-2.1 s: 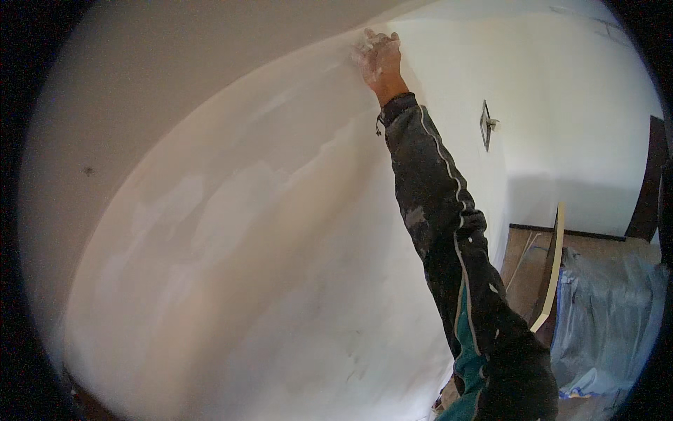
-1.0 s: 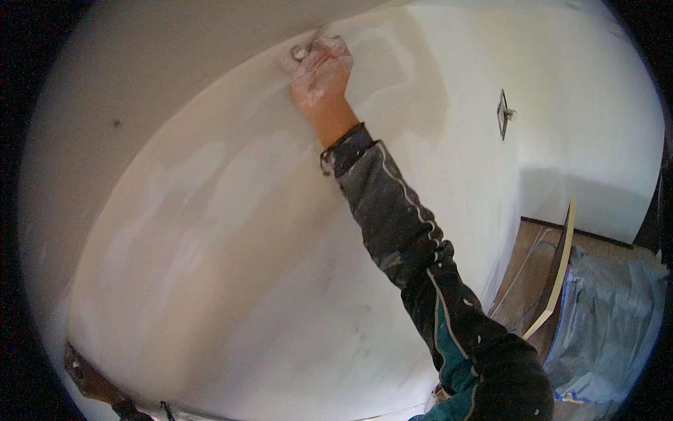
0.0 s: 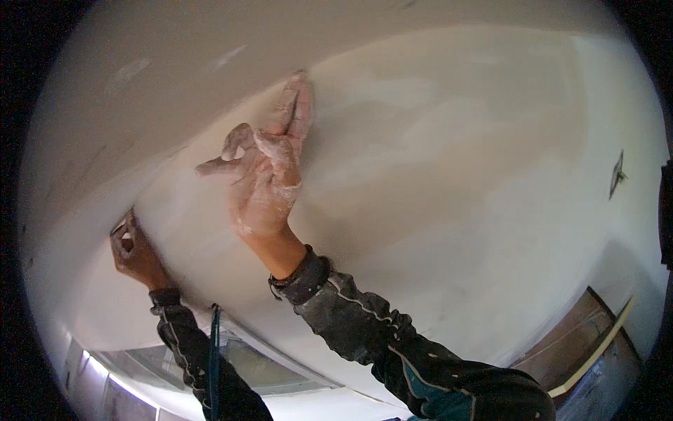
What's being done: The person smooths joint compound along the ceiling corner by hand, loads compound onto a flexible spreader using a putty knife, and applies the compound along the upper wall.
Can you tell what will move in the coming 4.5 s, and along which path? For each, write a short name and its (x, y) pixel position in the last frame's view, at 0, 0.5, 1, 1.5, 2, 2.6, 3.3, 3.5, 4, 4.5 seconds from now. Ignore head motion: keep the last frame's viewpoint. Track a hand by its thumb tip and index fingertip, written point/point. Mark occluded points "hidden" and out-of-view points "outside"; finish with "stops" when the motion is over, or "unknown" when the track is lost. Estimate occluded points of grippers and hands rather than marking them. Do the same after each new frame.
green flexible plastic spreader: hidden hidden hidden hidden hidden (464, 413) (464, 413) (464, 413) (452, 407) (423, 399)
left hand: (131, 219)/(131, 220) (140, 226)/(140, 234) (145, 246)/(143, 247) (143, 249)/(143, 253) (127, 265)/(130, 258) (313, 388)/(306, 382) (367, 414)/(369, 414) (406, 413)/(408, 409) (446, 402)/(454, 398) (417, 397)/(422, 396)
right hand: (266, 125)/(309, 84) (187, 209)/(221, 143) (152, 277)/(162, 218) (162, 279)/(157, 236) (326, 318)/(310, 299) (482, 364)/(487, 355) outside (465, 420)/outside (464, 405)/(470, 400) outside/(461, 415)

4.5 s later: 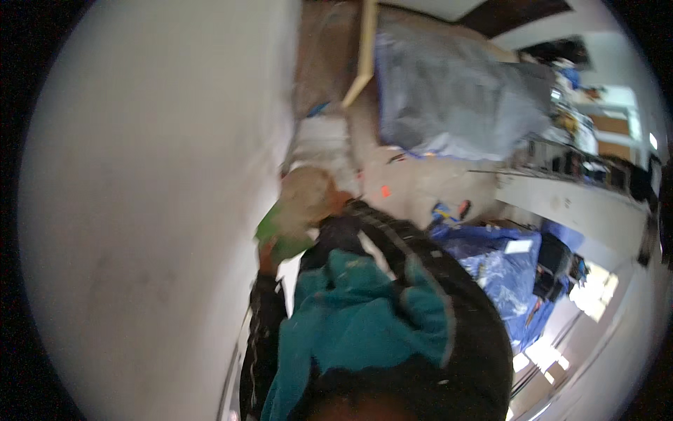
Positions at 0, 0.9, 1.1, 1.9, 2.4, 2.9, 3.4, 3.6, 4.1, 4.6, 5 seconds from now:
green flexible plastic spreader: (282, 232) (283, 213) (299, 223) (290, 215) (282, 221) (279, 225) (278, 224) (258, 216) (248, 215) (220, 199) (189, 210)
metal putty knife: hidden (307, 208) (307, 199) (315, 191) (324, 219) (376, 193) (349, 184) (341, 192) (321, 182) (311, 159) (325, 145)
left hand: (276, 241)/(276, 233) (281, 221)/(277, 214) (293, 230)/(290, 222) (278, 221)/(279, 213) (259, 230)/(258, 197) (251, 237)/(256, 204) (251, 226)/(256, 199) (215, 224)/(228, 201) (231, 238)/(226, 217) (206, 245)/(200, 218) (188, 281)/(166, 258)
right hand: (324, 208)/(323, 192) (322, 223)/(320, 210) (319, 215)/(318, 202) (327, 208)/(326, 195) (363, 224)/(337, 217) (388, 208)/(381, 190) (377, 196)/(363, 178) (353, 199)/(351, 189) (322, 191)/(324, 184) (312, 174)/(305, 167) (341, 174)/(318, 167)

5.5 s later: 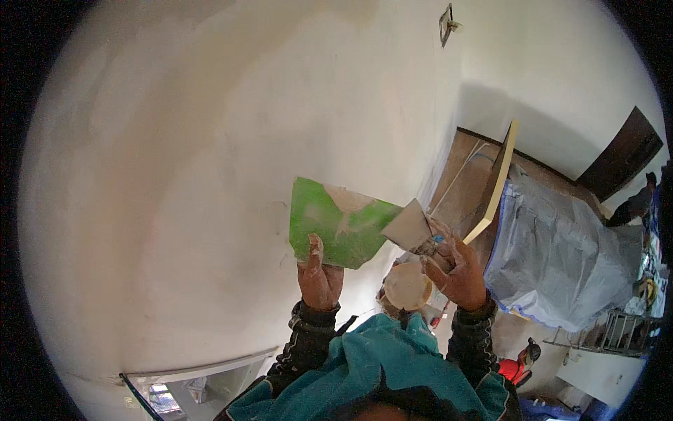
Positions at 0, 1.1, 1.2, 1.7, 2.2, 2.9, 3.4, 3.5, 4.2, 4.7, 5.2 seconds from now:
green flexible plastic spreader: (339, 224) (381, 234) (384, 233) (340, 271) (403, 185) outside outside outside outside outside outside
metal putty knife: (414, 233) (427, 219) (429, 206) (359, 210) (247, 227) (196, 300) (214, 314) (212, 315) (219, 308) (213, 307) (211, 292)
left hand: (314, 240)/(311, 221) (376, 262)/(362, 246) (374, 270)/(358, 248) (345, 273)/(348, 257) (247, 254)/(257, 242) (212, 307)/(206, 310) (225, 315)/(225, 317) (216, 321)/(219, 321) (221, 312)/(230, 323) (224, 307)/(227, 315) (224, 292)/(226, 296)
right hand: (425, 262)/(432, 219) (391, 270)/(406, 245) (407, 260)/(414, 243) (373, 267)/(360, 265) (431, 226)/(432, 201) outside outside outside outside outside outside

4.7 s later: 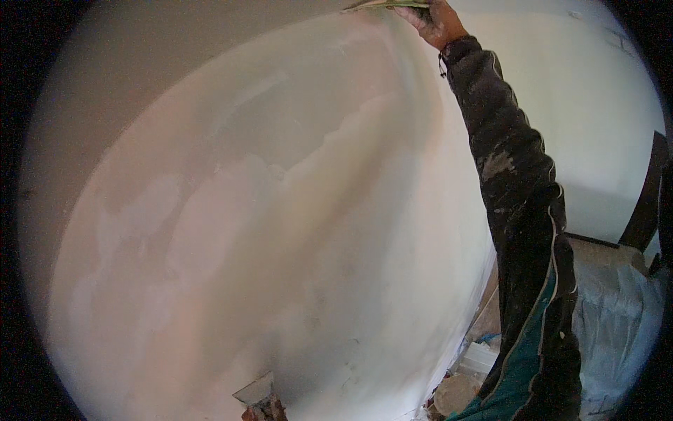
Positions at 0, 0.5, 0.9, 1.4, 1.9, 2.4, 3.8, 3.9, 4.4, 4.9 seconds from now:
green flexible plastic spreader: (386, 4) (406, 16) (400, 8) (390, 7) (449, 64) (439, 45) (407, 28) (401, 46) (397, 94) (399, 45)
metal putty knife: (258, 395) (263, 385) (294, 378) (296, 377) (294, 377) (292, 383) (295, 353) (296, 361) (295, 359) (303, 358)
left hand: (270, 398)/(271, 406) (278, 388)/(280, 392) (311, 379)/(309, 390) (313, 376)/(311, 387) (308, 380)/(308, 388) (296, 387)/(302, 401) (309, 356)/(303, 364) (309, 364)/(303, 372) (308, 363)/(306, 368) (311, 363)/(303, 364)
right hand: outside (433, 19)/(423, 16) (436, 12)/(423, 8) (413, 8)/(414, 2) (446, 72)/(447, 60) (429, 54)/(441, 42) (390, 41)/(411, 28) (382, 58)/(403, 43) (385, 112)/(391, 102) (437, 42)/(414, 34)

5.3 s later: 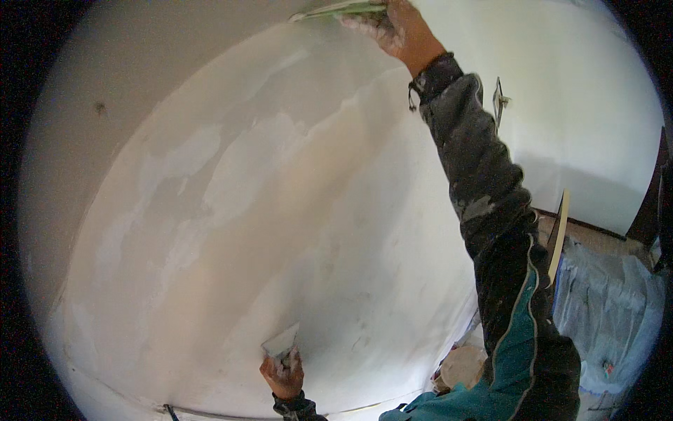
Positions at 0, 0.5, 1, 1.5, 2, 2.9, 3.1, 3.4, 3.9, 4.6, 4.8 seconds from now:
green flexible plastic spreader: (339, 11) (363, 14) (391, 20) (332, 19) (275, 53) (425, 355) (424, 329) (470, 286) (475, 320) (463, 331) (474, 303)
metal putty knife: (281, 346) (288, 341) (289, 337) (283, 350) (280, 350) (383, 341) (398, 353) (397, 344) (402, 352) (423, 377) (424, 376)
left hand: (295, 351)/(288, 355) (301, 346)/(293, 345) (298, 345)/(282, 340) (298, 356)/(288, 354) (292, 353)/(286, 354) (380, 360)/(392, 358) (392, 362)/(401, 364) (385, 363)/(390, 370) (392, 368)/(392, 376) (414, 384)/(411, 388) (406, 389)/(406, 389)
right hand: outside (384, 4)/outside (391, 16)/(402, 1) (305, 21)/(352, 4) (231, 81)/(297, 47) (448, 361)/(418, 364) (447, 343)/(419, 332) (478, 318)/(470, 300) (487, 335)/(471, 322) (481, 336)/(474, 327) (484, 327)/(485, 314)

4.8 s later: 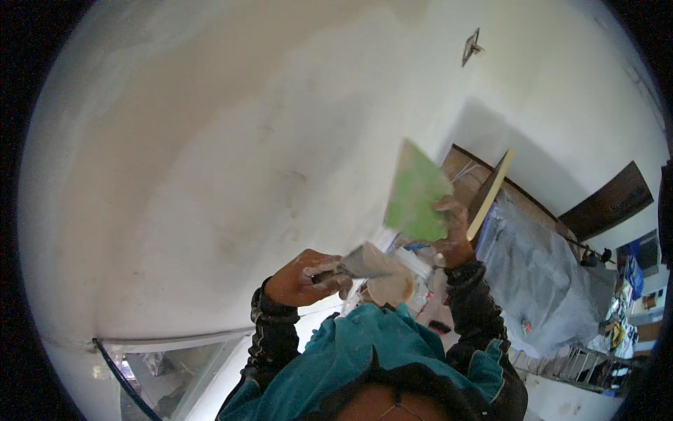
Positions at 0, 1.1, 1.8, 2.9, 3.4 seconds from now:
green flexible plastic spreader: (419, 194) (359, 245) outside outside outside
metal putty knife: (364, 264) (316, 204) (298, 219) (241, 290) (238, 280)
left hand: (344, 278)/(342, 280) (310, 226)/(313, 193) (299, 251)/(301, 246) (248, 307)/(247, 301) (246, 299)/(243, 287)
right hand: (427, 223)/(430, 208) (387, 253)/(372, 227) (409, 17)/outside outside outside

